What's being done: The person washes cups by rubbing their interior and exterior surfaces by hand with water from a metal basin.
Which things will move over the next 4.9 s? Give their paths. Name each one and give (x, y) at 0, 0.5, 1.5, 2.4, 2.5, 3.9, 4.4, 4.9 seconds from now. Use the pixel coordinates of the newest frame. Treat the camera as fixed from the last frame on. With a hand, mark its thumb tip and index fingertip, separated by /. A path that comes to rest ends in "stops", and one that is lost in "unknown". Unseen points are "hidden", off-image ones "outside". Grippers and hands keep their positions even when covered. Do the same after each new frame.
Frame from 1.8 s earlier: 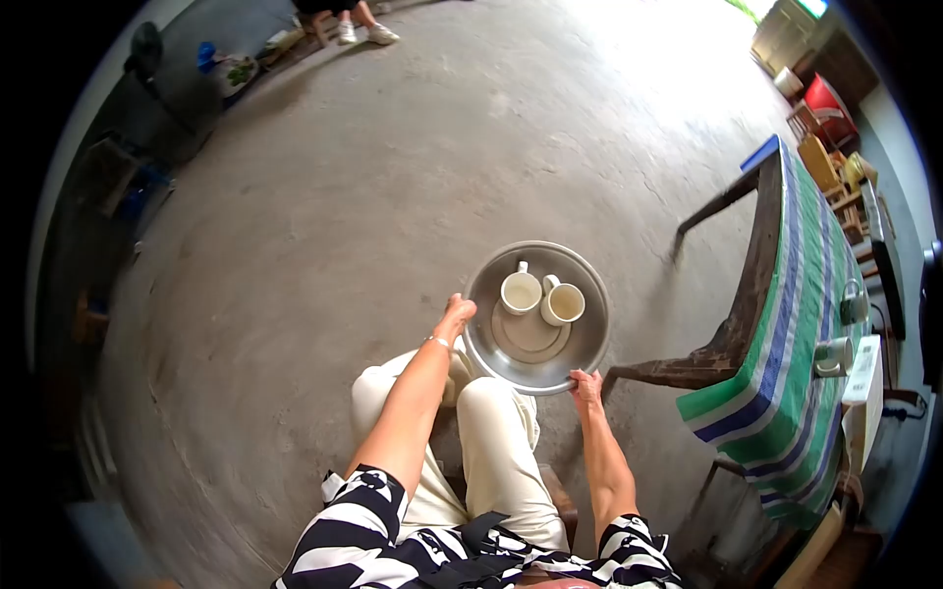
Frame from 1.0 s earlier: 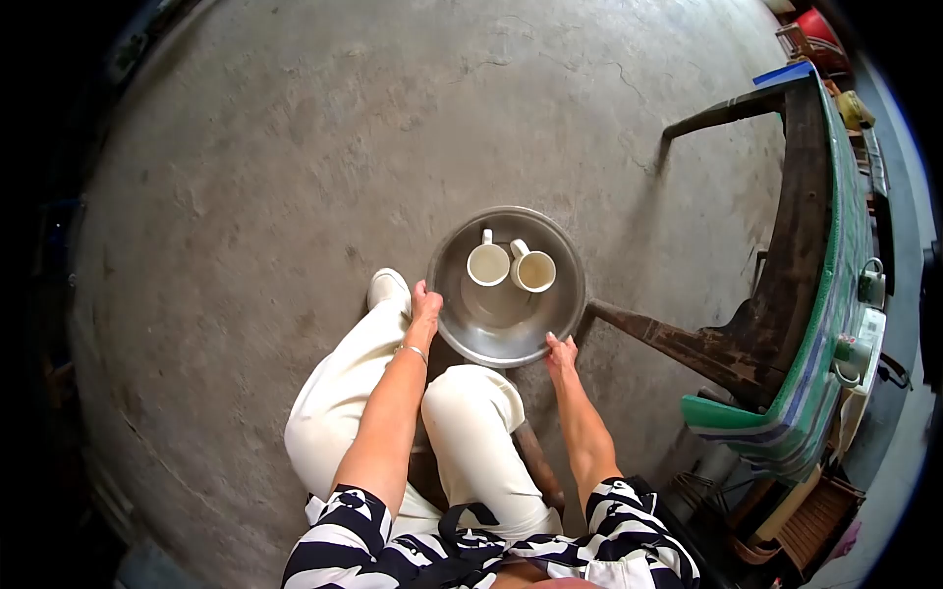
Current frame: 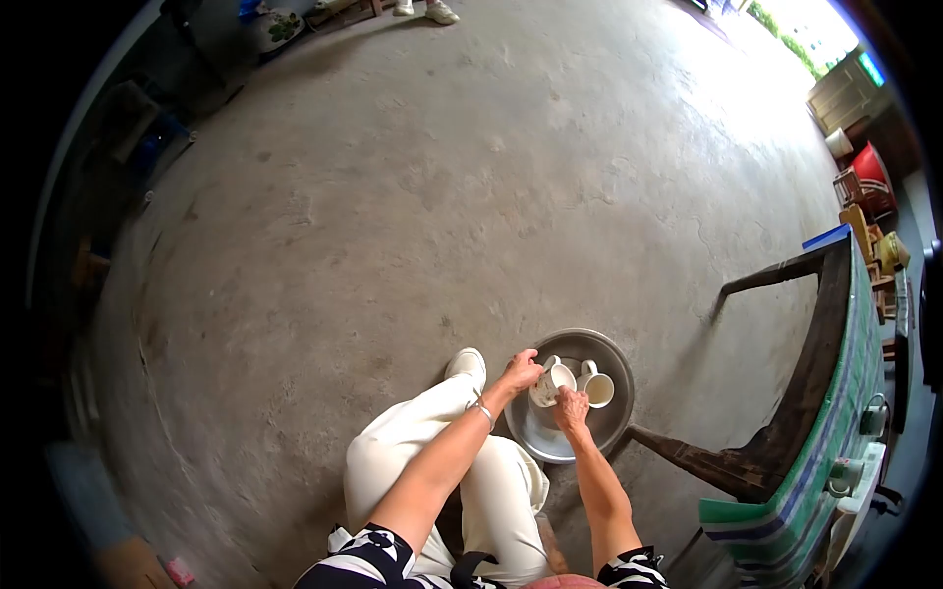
white patterned mug: (551, 384) (578, 404) (603, 395) (584, 419) (585, 425) (588, 424) (583, 412) (592, 431)
left hand: (542, 370)/(536, 352) (568, 378)/(577, 387) (583, 364)/(596, 375) (570, 382)/(588, 392) (572, 389)/(590, 401) (581, 406)/(586, 398) (564, 395)/(574, 388) (575, 407)/(586, 405)
right hand: (555, 396)/(558, 396) (588, 413)/(581, 415) (576, 421)/(573, 415) (579, 461)/(598, 425) (599, 453)/(612, 419) (618, 431)/(620, 422) (611, 454)/(600, 436) (595, 448)/(593, 437)

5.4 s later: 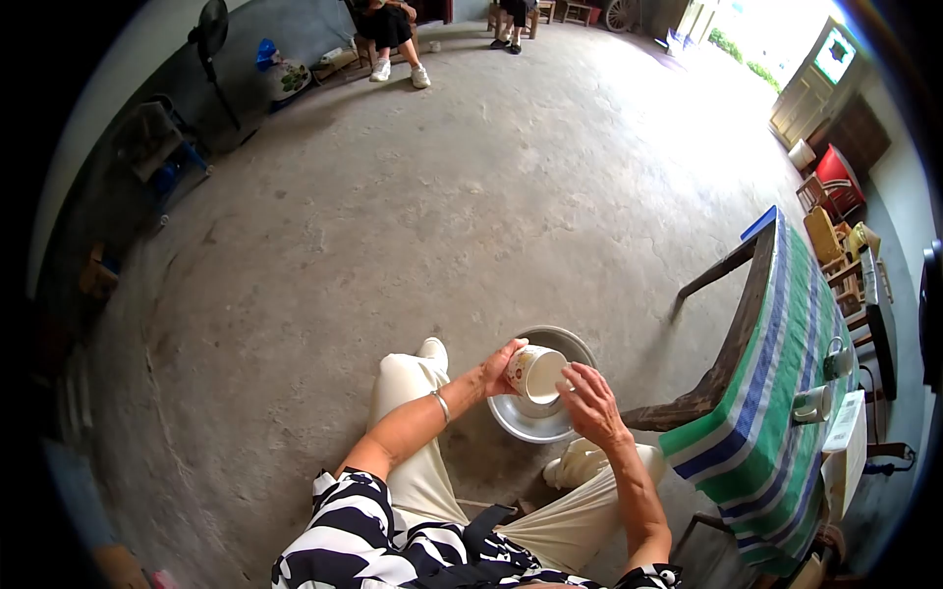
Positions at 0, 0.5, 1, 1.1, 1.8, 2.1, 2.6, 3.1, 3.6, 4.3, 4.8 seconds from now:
white patterned mug: (536, 373) (535, 379) (550, 368) (547, 368) (542, 381) (541, 385) (530, 364) (535, 366) (535, 390) (519, 389) (520, 382)
left hand: (524, 336)/(545, 357) (530, 340)/(542, 364) (532, 340)/(553, 346) (530, 339)/(552, 349) (524, 344)/(551, 360) (528, 351)/(546, 365) (518, 364)/(537, 370) (529, 364)/(552, 367) (534, 375)/(548, 366) (505, 388)/(506, 384) (506, 382)/(506, 377)
right hand: (571, 401)/(561, 381) (558, 366)/(557, 360) (556, 379)/(549, 370) (552, 381)/(546, 376) (580, 368)/(555, 356) (572, 355)/(557, 353) (524, 389)/(550, 362) (559, 372)/(557, 350) (572, 379)/(554, 370) (567, 398)/(570, 390) (550, 387)/(561, 380)

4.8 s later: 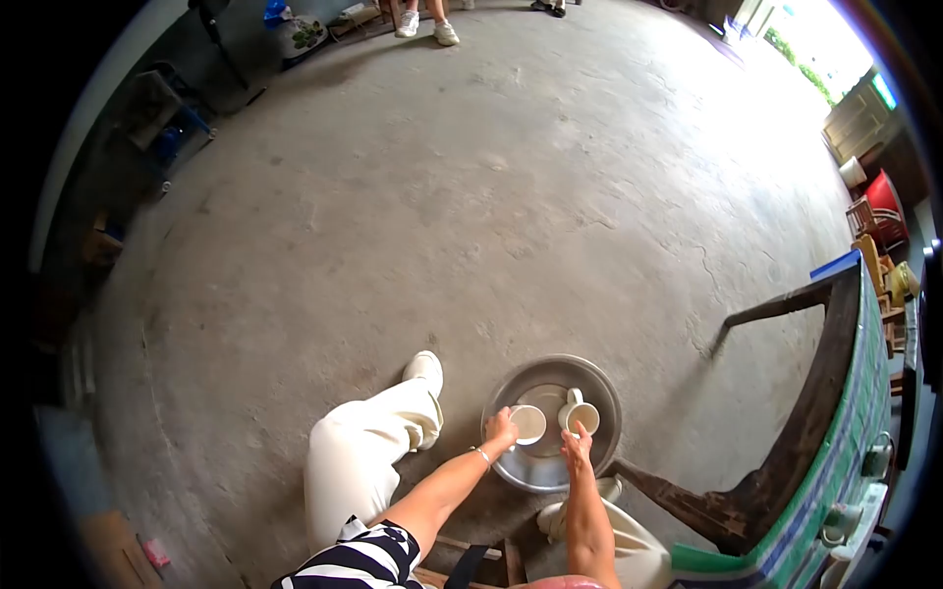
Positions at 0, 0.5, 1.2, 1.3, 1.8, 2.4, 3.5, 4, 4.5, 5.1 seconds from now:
plain cream mug: (579, 418) (582, 420) (590, 414) (583, 430) (500, 557) (472, 569) (490, 527) (470, 570) outside (480, 558)
left hand: (509, 421)/(509, 413) (517, 408)/(518, 400) (554, 394)/(549, 387) (553, 398)/(567, 399) (491, 485)/(525, 492) (466, 510)/(498, 512) (455, 486)/(480, 482) (461, 508)/(500, 501) (475, 522)/(512, 530) (471, 502)/(504, 503)
right hand: (562, 432)/(576, 420) (568, 436)/(569, 432) (589, 433)/(585, 429) (580, 451)/(575, 446) (515, 578)/(522, 571) (494, 553)/(494, 537) (496, 579)/(519, 557) (480, 582)/(455, 565) outside/(504, 581) (500, 586)/(530, 539)

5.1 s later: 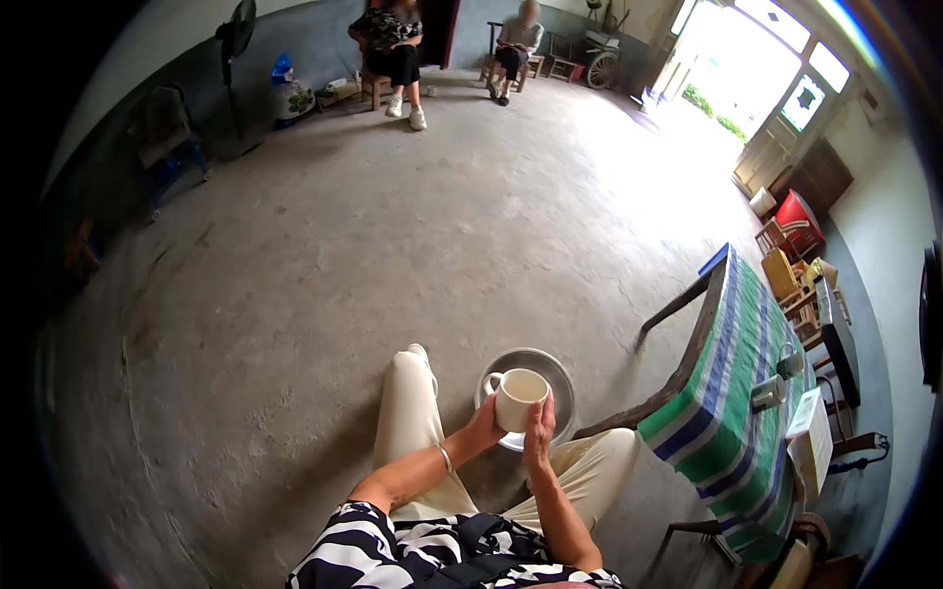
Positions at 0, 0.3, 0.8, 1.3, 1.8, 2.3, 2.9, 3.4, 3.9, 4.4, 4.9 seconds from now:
plain cream mug: (520, 401) (541, 397) (531, 408) (537, 401) (543, 395) (530, 390) (537, 401) (538, 399) (533, 404) (544, 404) (548, 413)
left hand: (499, 391)/(519, 388) (516, 391)/(523, 384) (501, 395)/(510, 393) (523, 407)/(520, 396) (526, 396)/(523, 412) (507, 384)/(528, 394) (515, 393)/(529, 410) (520, 402)/(521, 417) (518, 402)/(517, 412) (522, 402)/(523, 414) (531, 408)/(531, 415)
right hand: (539, 403)/(545, 386) (580, 387)/(553, 386) (565, 399)/(544, 401) (563, 398)/(549, 392) (559, 399)/(570, 389) (545, 409)/(557, 382) (569, 411)/(560, 400) (539, 404)/(548, 382) (554, 398)/(549, 389) (539, 405)/(554, 376) (566, 412)/(560, 395)

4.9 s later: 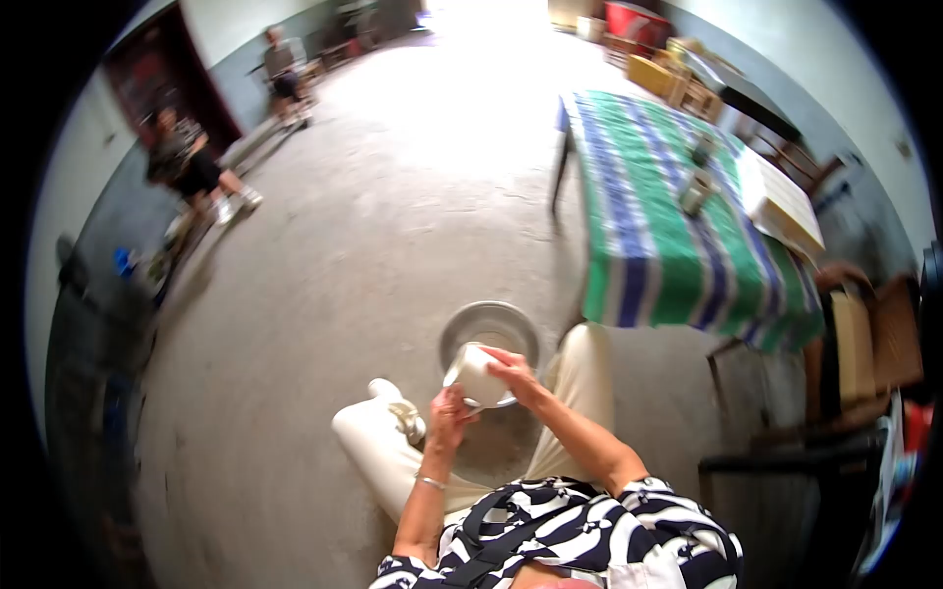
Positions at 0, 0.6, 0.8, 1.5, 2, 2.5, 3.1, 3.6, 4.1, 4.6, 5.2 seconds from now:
plain cream mug: (477, 374) (473, 372) (477, 378) (477, 389) (461, 385) (456, 395) (443, 374) (456, 391) (444, 379) (460, 398) (453, 384)
left hand: (456, 383)/(466, 387) (471, 389)/(460, 377) (479, 400)/(451, 374) (477, 410)/(468, 382) (433, 374)/(445, 368) (435, 365)/(460, 372) (419, 367)/(437, 360) (432, 374)/(458, 375) (421, 376)/(432, 366) (440, 376)/(467, 379) (426, 377)/(442, 372)
right hand: (490, 363)/(479, 348) (510, 359)/(488, 360) (511, 374)/(488, 375) (495, 384)/(492, 392) (476, 396)/(476, 403) (462, 377)/(457, 368) (441, 380)/(435, 364) (487, 396)/(474, 393) (443, 392)/(438, 380) (477, 385)/(461, 373) (472, 382)/(467, 385)

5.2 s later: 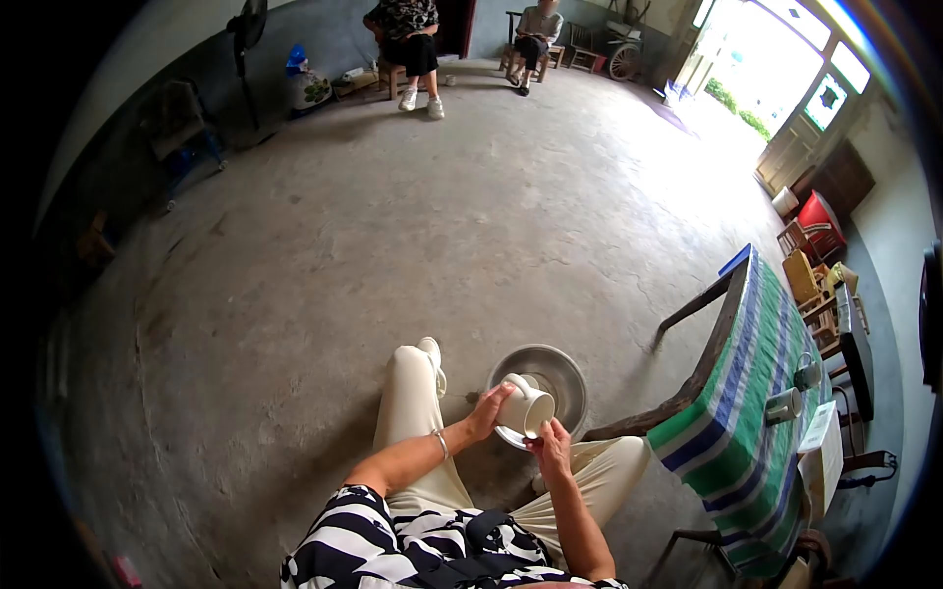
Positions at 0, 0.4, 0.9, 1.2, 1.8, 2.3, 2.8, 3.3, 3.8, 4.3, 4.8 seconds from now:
plain cream mug: (525, 409) (523, 407) (524, 421) (520, 412) (519, 409) (516, 431) (525, 417) (526, 418) (523, 423) (516, 409) (508, 425)
left hand: (511, 387)/(521, 392) (508, 388)/(517, 388) (518, 394)/(533, 412) (510, 390)/(527, 404) (498, 386)/(513, 394) (507, 395)/(528, 411) (496, 393)/(512, 397) (504, 401)/(520, 404) (507, 398)/(528, 413) (501, 407)/(515, 393) (489, 393)/(516, 412)
right hand: (542, 420)/(534, 419) (539, 420)/(542, 407) (540, 448)/(537, 438) (527, 444)/(527, 434) (521, 434)/(518, 421) (537, 416)/(543, 414) (541, 435)/(530, 428) (529, 413)/(534, 406) (536, 447)/(536, 442) (536, 400)/(526, 405) (515, 454)/(510, 440)

